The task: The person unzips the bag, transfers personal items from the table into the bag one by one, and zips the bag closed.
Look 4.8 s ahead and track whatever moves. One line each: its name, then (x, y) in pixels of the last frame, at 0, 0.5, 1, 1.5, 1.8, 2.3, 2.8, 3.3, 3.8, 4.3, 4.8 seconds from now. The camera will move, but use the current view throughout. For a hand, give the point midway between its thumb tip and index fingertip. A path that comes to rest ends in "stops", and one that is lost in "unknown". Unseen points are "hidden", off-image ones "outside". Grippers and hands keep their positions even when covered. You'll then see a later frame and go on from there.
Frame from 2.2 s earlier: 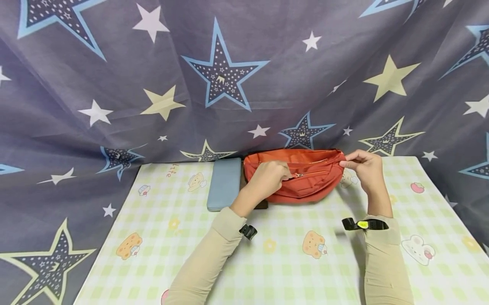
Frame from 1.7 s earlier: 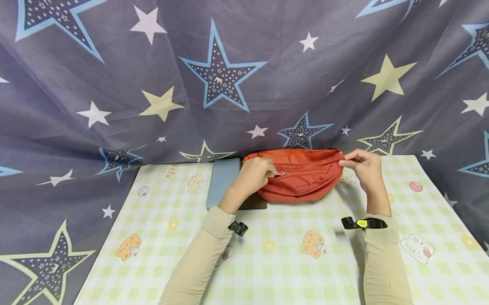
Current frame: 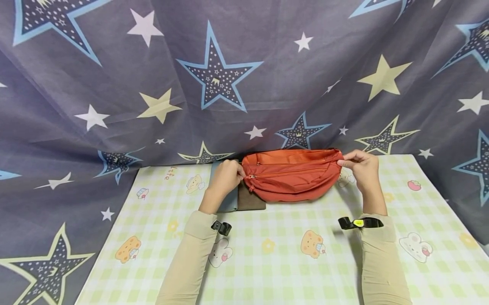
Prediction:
left hand: (236, 176) (234, 177) (238, 170) (241, 172) (244, 168) (248, 165) (249, 163) (252, 170) (254, 173) stops
right hand: (332, 160) (332, 159) (331, 161) (329, 162) (329, 162) (333, 159) (339, 158) (339, 169) (345, 160) (293, 136) (265, 160)

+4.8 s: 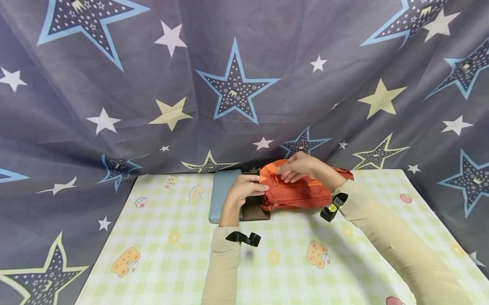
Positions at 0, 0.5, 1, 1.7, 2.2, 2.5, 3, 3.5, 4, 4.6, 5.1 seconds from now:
right hand: (272, 171) (267, 176) (273, 176) (278, 176) (282, 173) (285, 168) (293, 163) (308, 154) (332, 146) (349, 151) (347, 160)

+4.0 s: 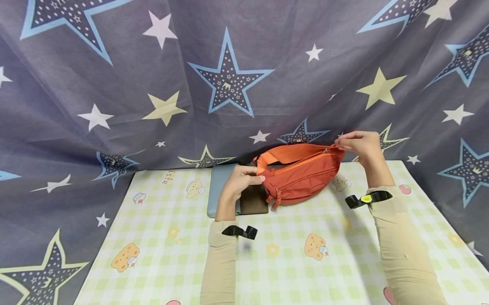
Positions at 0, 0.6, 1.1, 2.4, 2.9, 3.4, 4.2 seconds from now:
left hand: (258, 176) (256, 177) (257, 178) (261, 183) (267, 190) (260, 181) (291, 184)
right hand: (329, 139) (346, 144) (345, 153) (313, 169) (305, 172) (309, 179) (306, 185)

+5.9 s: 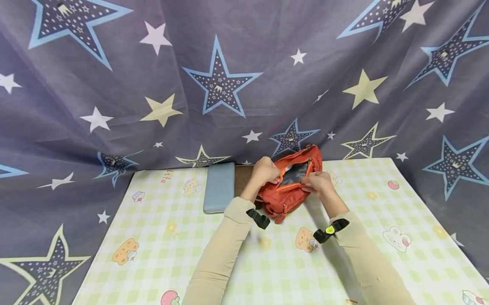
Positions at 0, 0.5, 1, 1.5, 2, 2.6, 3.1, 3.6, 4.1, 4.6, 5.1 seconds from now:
left hand: (271, 174) (273, 166) (277, 170) (268, 167) (270, 156) (267, 176) (261, 174) (260, 176) (263, 175) (226, 162) (213, 163)
right hand: (296, 178) (300, 166) (295, 150) (284, 166) (299, 147) (293, 163) (295, 163) (292, 164) (290, 166) stops

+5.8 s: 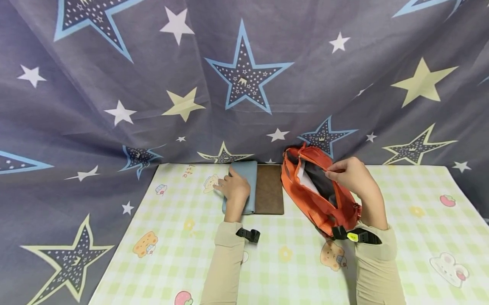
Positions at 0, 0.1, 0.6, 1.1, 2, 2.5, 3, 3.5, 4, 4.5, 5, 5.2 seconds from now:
orange waist bag: (319, 190) (319, 190) (319, 190) (318, 190) (317, 190) (318, 191) (317, 190) (318, 189) (322, 189) (328, 190) stops
light blue long wallet: (240, 187) (240, 187) (240, 187) (240, 188) (239, 187) (243, 186) (241, 186) (243, 180) (267, 175) (289, 186) (305, 190) (306, 187)
left hand: (231, 172) (231, 173) (229, 178) (231, 182) (225, 179) (227, 178) (224, 177) (224, 173) (246, 167) (272, 175) (286, 178) (287, 176)

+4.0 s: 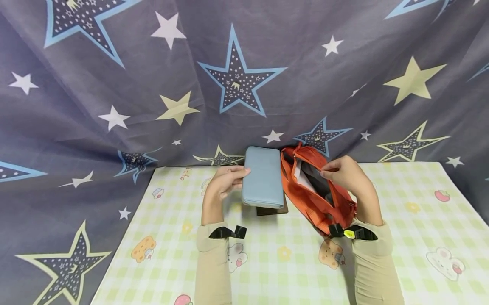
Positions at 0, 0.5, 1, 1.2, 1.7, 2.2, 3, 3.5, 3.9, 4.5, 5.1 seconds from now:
light blue long wallet: (263, 177) (285, 188) (300, 191) (301, 188) (307, 174) (309, 177) (311, 178) (310, 178) (310, 178) (309, 185) (316, 179)
left hand: (243, 169) (268, 176) (281, 179) (283, 177) (285, 166) (288, 168) (293, 167) (290, 174) (289, 173) (289, 175) (306, 164)
right hand: (313, 173) (315, 171) (316, 168) (314, 169) (331, 178) (323, 181) (332, 189) (325, 188) (324, 188) (321, 187) (322, 182)

